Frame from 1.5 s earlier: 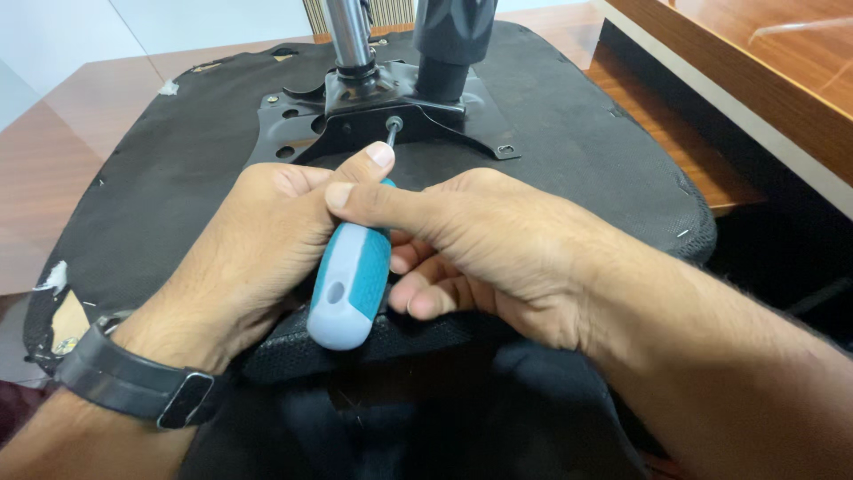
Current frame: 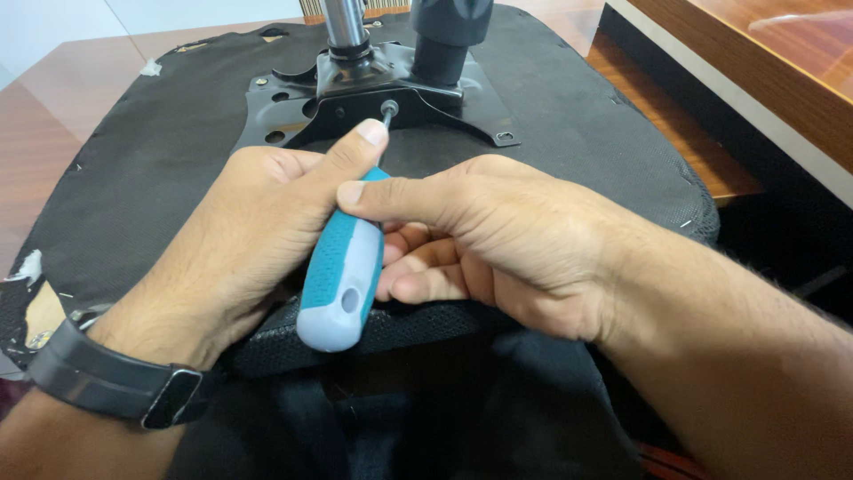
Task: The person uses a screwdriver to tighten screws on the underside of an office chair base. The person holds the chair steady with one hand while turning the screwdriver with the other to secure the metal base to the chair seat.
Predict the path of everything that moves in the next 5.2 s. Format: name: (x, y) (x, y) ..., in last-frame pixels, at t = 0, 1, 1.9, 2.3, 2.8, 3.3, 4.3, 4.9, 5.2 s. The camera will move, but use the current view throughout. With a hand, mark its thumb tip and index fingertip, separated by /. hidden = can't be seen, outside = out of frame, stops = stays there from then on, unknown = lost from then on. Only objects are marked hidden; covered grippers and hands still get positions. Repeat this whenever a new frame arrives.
left hand: (363, 134)/(378, 225) (368, 149)/(384, 221) (370, 137)/(379, 228) (367, 135)/(375, 219) (361, 136)/(377, 220) (365, 147)/(380, 222) (375, 148)/(384, 215) (373, 141)/(388, 212) (367, 146)/(380, 221)
right hand: (349, 187)/(364, 248) (341, 196)/(373, 268) (335, 178)/(345, 261) (374, 184)/(361, 224) (364, 196)/(355, 237) (337, 204)/(371, 263) (348, 184)/(357, 253) (373, 193)/(364, 222) (344, 192)/(363, 240)

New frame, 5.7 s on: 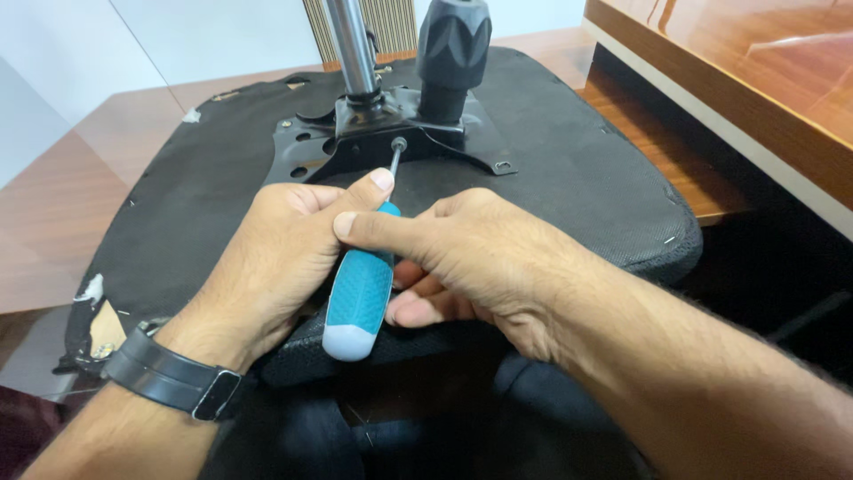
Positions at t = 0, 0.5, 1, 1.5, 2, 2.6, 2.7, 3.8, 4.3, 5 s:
right hand: (348, 217)/(381, 277) (364, 218)/(370, 257) (374, 222)/(371, 245) (379, 226)/(377, 263) (356, 216)/(367, 271) (358, 227)/(378, 279) (370, 221)/(370, 261) (344, 220)/(374, 281) (360, 203)/(361, 248) (363, 203)/(362, 252)

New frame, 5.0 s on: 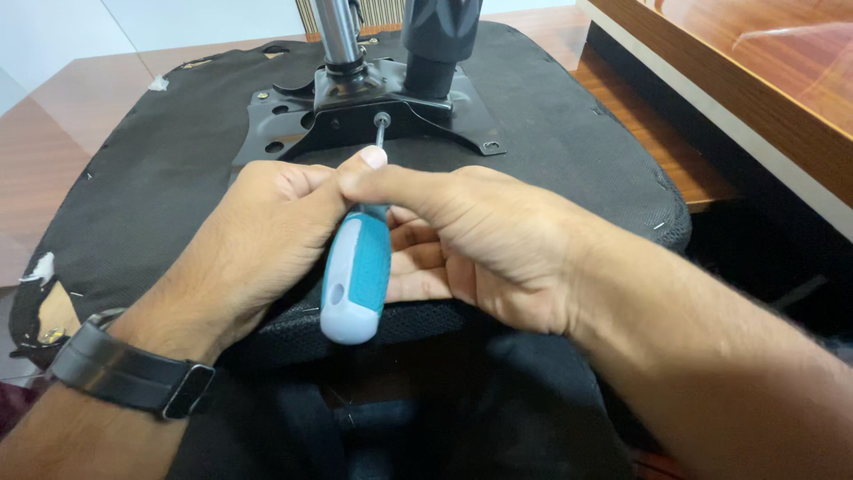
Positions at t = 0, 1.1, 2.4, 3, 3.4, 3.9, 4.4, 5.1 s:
left hand: (370, 157)/(383, 223) (366, 136)/(369, 229) (380, 138)/(388, 212) (379, 137)/(385, 210) (374, 137)/(376, 227) (373, 148)/(372, 232) (377, 145)/(385, 226) (378, 142)/(367, 232)
right hand: (351, 175)/(351, 230) (345, 187)/(348, 245) (345, 200)/(359, 260) (333, 180)/(379, 253) (362, 177)/(366, 236) (354, 191)/(386, 261) (369, 181)/(366, 260) (358, 190)/(373, 254)

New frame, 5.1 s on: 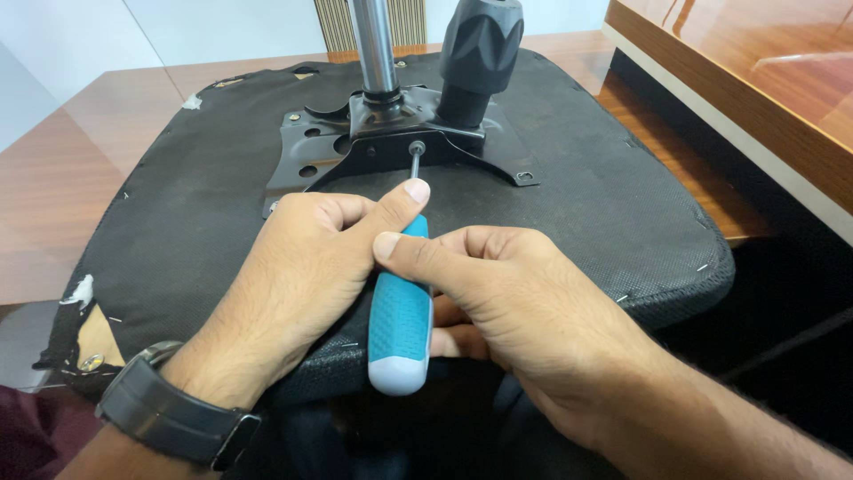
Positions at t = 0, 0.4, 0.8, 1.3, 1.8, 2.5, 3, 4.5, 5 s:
teal and grey screwdriver: (404, 285) (417, 281) (424, 285) (409, 260) (415, 276) (410, 292) (414, 270) (367, 273) (339, 206)
left hand: (415, 192)/(398, 274) (412, 205)/(417, 256) (413, 206)/(417, 266) (405, 167)/(405, 269) (408, 192)/(408, 267) (352, 165)/(372, 234) (387, 184)/(381, 259) (341, 166)/(353, 246) (307, 176)/(350, 199)
right hand: (396, 240)/(406, 299) (413, 233)/(401, 301) (377, 232)/(390, 285) (423, 209)/(382, 248) (430, 220)/(399, 262) (408, 245)/(389, 315) (392, 201)/(371, 253) (345, 215)/(337, 292) (295, 191)/(364, 201)

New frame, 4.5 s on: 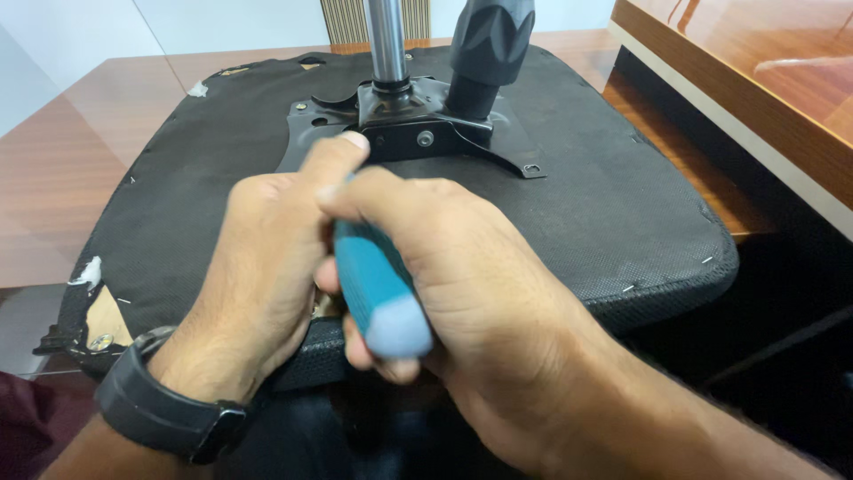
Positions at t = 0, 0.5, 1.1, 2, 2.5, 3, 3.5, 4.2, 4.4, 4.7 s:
teal and grey screwdriver: (364, 256) (337, 191) (316, 221) (329, 192) (314, 205) (330, 214) (337, 208) (384, 170) (368, 151) (395, 140)
left hand: (339, 151)/(352, 232) (306, 161)/(349, 186) (315, 157)/(335, 181) (345, 230)/(347, 197) (355, 231)/(340, 187) (352, 245)/(343, 180) (335, 222)/(332, 187) (341, 196)/(325, 160) (338, 198)/(317, 165) (349, 199)/(316, 156)
right hand: (342, 194)/(332, 272) (292, 169)/(363, 186) (280, 278)/(299, 171) (290, 228)/(337, 150) (285, 255)/(325, 157) (273, 250)/(357, 199) (311, 252)/(317, 166) (344, 196)/(368, 153) (354, 201)/(356, 117) (385, 186)/(383, 105)

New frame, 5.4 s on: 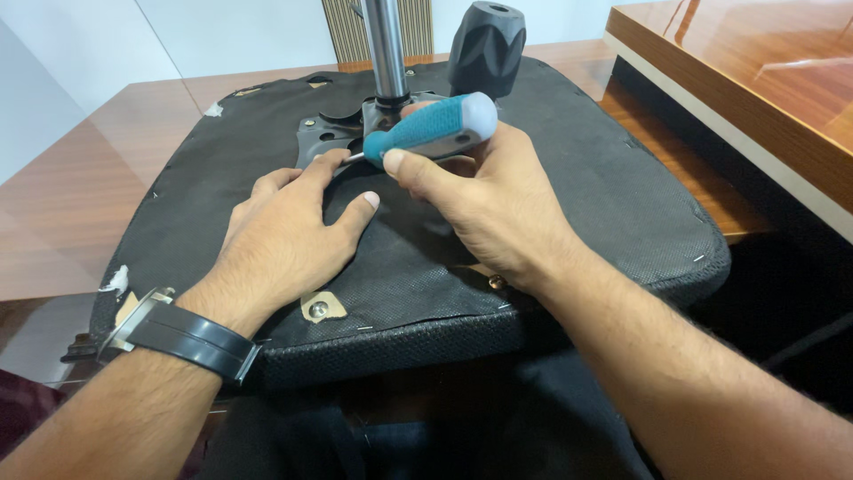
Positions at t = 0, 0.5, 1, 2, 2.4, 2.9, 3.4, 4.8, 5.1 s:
teal and grey screwdriver: (416, 132) (387, 169) (377, 164) (376, 144) (367, 171) (352, 179) (377, 151) (360, 171) (383, 176)
left hand: (369, 206)/(336, 156) (360, 201)/(344, 172) (346, 200)/(347, 163) (350, 178)/(346, 168) (349, 184)/(354, 168) (344, 190)/(350, 185) (337, 180)/(340, 171) (341, 183)/(348, 173) (354, 198)/(350, 166)
right hand: (393, 170)/(403, 136) (358, 204)/(393, 164) (349, 203)/(386, 171) (352, 177)/(376, 144) (354, 211)/(360, 133) (338, 218)/(358, 133) (352, 169)/(390, 125) (333, 202)/(375, 130) (350, 190)/(386, 149)

